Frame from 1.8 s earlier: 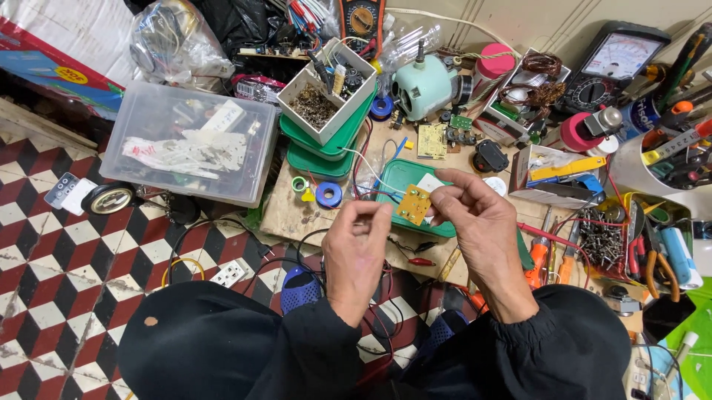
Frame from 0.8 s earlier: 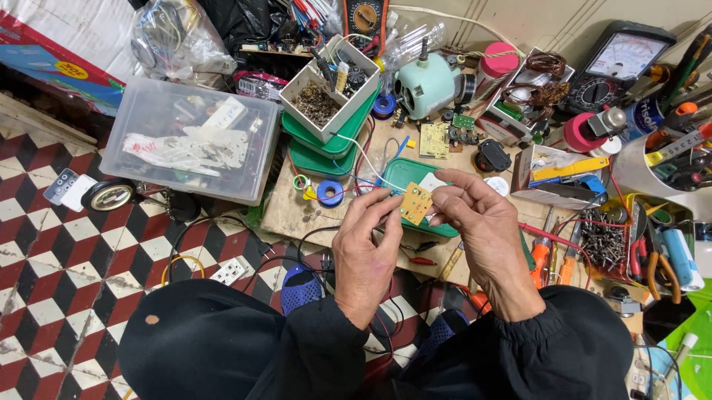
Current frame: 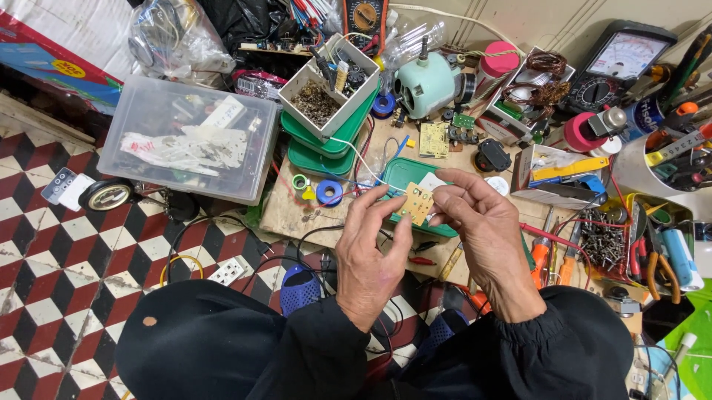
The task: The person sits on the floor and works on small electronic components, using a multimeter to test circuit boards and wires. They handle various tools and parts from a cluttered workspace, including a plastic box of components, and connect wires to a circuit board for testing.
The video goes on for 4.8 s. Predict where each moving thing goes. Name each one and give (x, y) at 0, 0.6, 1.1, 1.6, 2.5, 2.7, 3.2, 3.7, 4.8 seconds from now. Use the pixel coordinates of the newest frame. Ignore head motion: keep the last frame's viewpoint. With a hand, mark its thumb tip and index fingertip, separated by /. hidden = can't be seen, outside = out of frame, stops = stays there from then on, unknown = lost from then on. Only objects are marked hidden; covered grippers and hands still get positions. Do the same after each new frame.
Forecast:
left hand: (407, 217)/(405, 197) (427, 227)/(406, 202) (424, 228)/(407, 203) (413, 222)/(402, 189) (407, 222)/(396, 184) (407, 221)/(396, 185) (408, 223)/(397, 187) (408, 222)/(398, 186) (410, 223)/(406, 198)

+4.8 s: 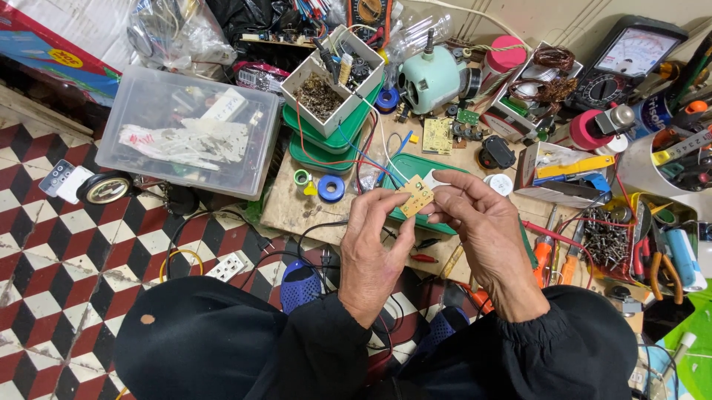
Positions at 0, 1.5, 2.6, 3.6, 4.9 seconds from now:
small tan circuit board with wires: (415, 196) (415, 195) (415, 196) (413, 197) (357, 233)
left hand: (412, 220)/(408, 195) (413, 219)/(410, 196) (414, 220)/(405, 187) (415, 220)/(410, 202) (329, 256)/(340, 249)
right hand: (439, 196)/(437, 174) (440, 196)/(436, 175) (434, 199)/(432, 177) (428, 199)/(427, 181) (359, 270)/(359, 213)

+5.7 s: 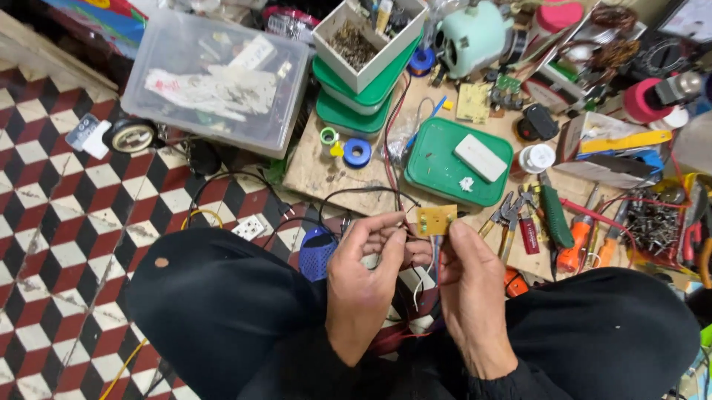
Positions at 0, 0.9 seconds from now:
small tan circuit board with wires: (436, 220) (427, 233)
right hand: (459, 230)/(440, 230) (446, 240)/(431, 237)

